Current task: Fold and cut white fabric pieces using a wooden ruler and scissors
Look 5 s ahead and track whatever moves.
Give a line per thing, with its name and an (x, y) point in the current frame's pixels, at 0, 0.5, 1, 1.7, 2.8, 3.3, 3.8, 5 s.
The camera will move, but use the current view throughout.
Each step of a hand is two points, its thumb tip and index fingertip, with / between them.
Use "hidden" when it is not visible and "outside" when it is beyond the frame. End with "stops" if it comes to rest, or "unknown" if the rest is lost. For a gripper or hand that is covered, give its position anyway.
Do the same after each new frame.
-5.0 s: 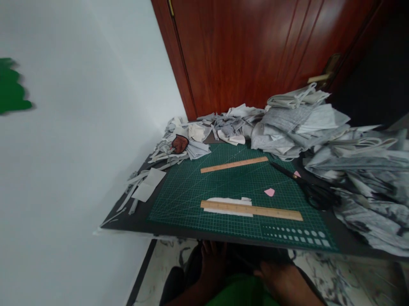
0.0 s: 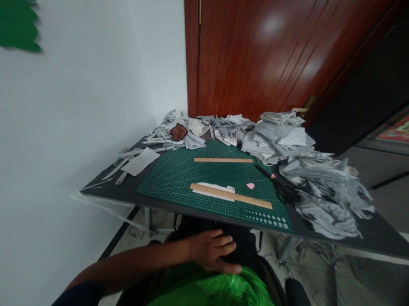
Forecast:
wooden ruler: (231, 196) (231, 196) (231, 196) (231, 196) (231, 196) (231, 196) (231, 196) (234, 179)
pink tailor's chalk: (251, 185) (251, 185) (247, 184) (241, 182) hidden hidden hidden hidden
left hand: (224, 273)/(234, 269) (223, 199)/(223, 186) (220, 198)/(221, 189) (220, 195)/(223, 192) (222, 200)/(223, 193) (222, 196)/(222, 193) (220, 198)/(221, 194) (227, 208)/(222, 202)

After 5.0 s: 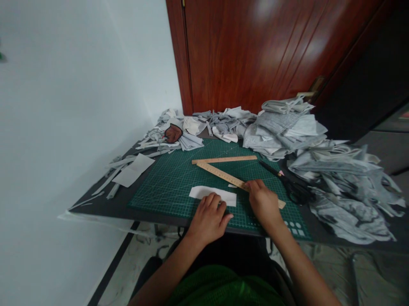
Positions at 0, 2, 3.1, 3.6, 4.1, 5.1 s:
wooden ruler: (236, 182) (241, 188) stops
black scissors: (285, 179) (284, 177) hidden hidden (228, 254) (226, 250)
left hand: (231, 216)/(225, 209) (222, 225)/(219, 208) (220, 219)/(218, 219) (219, 224)/(217, 218) (217, 220)/(219, 224) (218, 223)/(217, 227)
right hand: (252, 188)/(246, 188) (291, 176)/(290, 180) unknown

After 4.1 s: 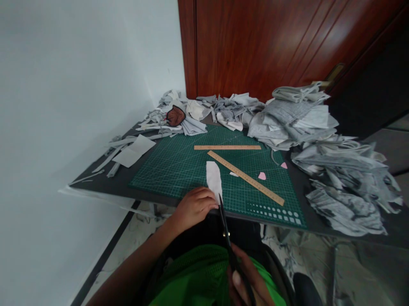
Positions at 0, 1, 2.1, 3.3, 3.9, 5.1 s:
black scissors: (227, 235) (224, 232) (225, 234) (227, 227) (221, 214) (221, 213)
right hand: (235, 273)/(224, 246) (224, 265)/(223, 246) (227, 266)/(224, 248) (235, 256)/(230, 242) (225, 238)/(226, 226) (224, 239)/(222, 228)

